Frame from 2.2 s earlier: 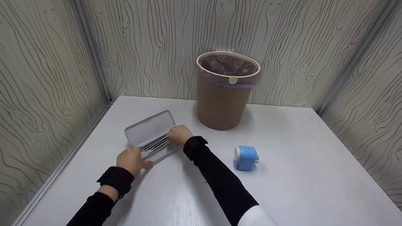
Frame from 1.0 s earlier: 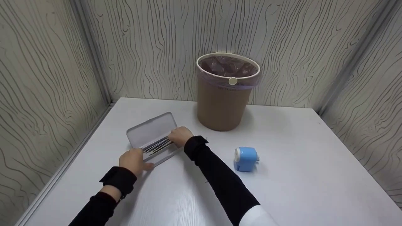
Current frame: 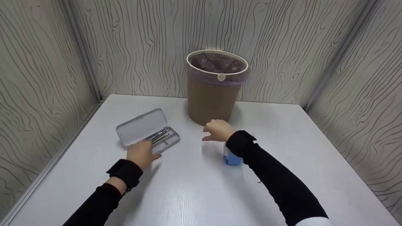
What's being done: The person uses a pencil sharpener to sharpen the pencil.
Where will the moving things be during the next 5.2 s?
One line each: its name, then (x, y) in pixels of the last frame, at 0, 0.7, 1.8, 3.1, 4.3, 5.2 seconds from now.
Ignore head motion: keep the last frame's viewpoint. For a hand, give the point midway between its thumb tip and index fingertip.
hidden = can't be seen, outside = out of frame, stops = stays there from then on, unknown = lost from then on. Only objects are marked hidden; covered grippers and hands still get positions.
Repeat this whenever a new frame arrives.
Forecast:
blue hand-crank pencil sharpener: (233, 158) (233, 153) (229, 150) (221, 149) (221, 161) (218, 160)
left hand: (161, 158) (202, 157) (225, 158) (223, 158) (215, 158) (224, 166)
right hand: (209, 142) (235, 153) (235, 153) (231, 153) (228, 164) (224, 166)

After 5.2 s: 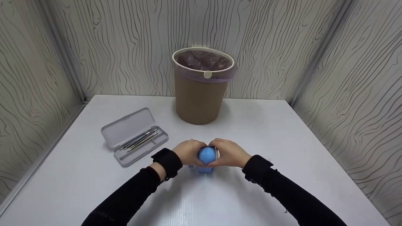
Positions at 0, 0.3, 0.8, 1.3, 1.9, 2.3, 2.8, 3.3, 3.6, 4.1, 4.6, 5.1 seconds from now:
right hand: (213, 163) (214, 164) (216, 169) (215, 170) (216, 171) (216, 171) (216, 171) (216, 170) (217, 171) (217, 170) (226, 170) (235, 169)

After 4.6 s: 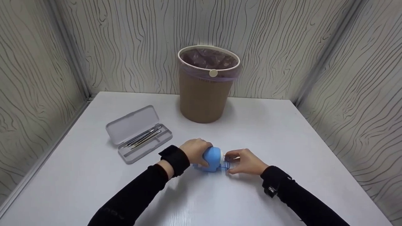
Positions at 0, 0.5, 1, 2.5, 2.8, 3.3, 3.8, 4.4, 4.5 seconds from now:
clear blue shavings drawer: (224, 165) (230, 163) (239, 132) (223, 56) hidden hidden hidden (226, 56) (232, 56)
right hand: (230, 170) (239, 169) (248, 139) (233, 59) (226, 56) (221, 62) (224, 62) (238, 60) (242, 62)

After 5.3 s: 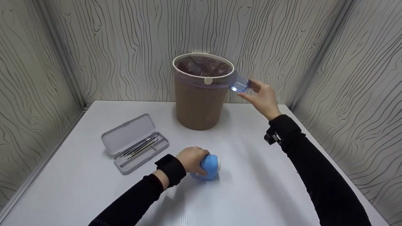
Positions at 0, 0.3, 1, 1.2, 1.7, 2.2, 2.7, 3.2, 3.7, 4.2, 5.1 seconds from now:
clear blue shavings drawer: (239, 84) (238, 111) (231, 162) (228, 169) (223, 172) (222, 171) (221, 172) hidden hidden hidden hidden
left hand: (213, 171) (213, 171) (213, 172) (213, 172) (213, 171) (212, 171) (213, 171) (213, 171) (213, 171) (213, 171) (209, 163)
right hand: (248, 93) (247, 120) (240, 167) (237, 174) (230, 176) (230, 176) (227, 176) (219, 177) (218, 177) (218, 176) (217, 170)

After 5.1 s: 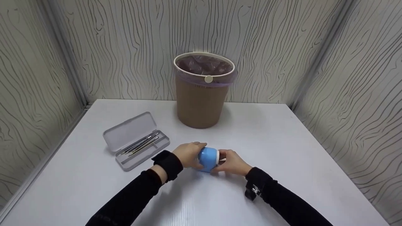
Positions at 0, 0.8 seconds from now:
blue hand-crank pencil sharpener: (208, 159) (251, 134)
left hand: (209, 161) (179, 130)
right hand: (217, 168) (256, 146)

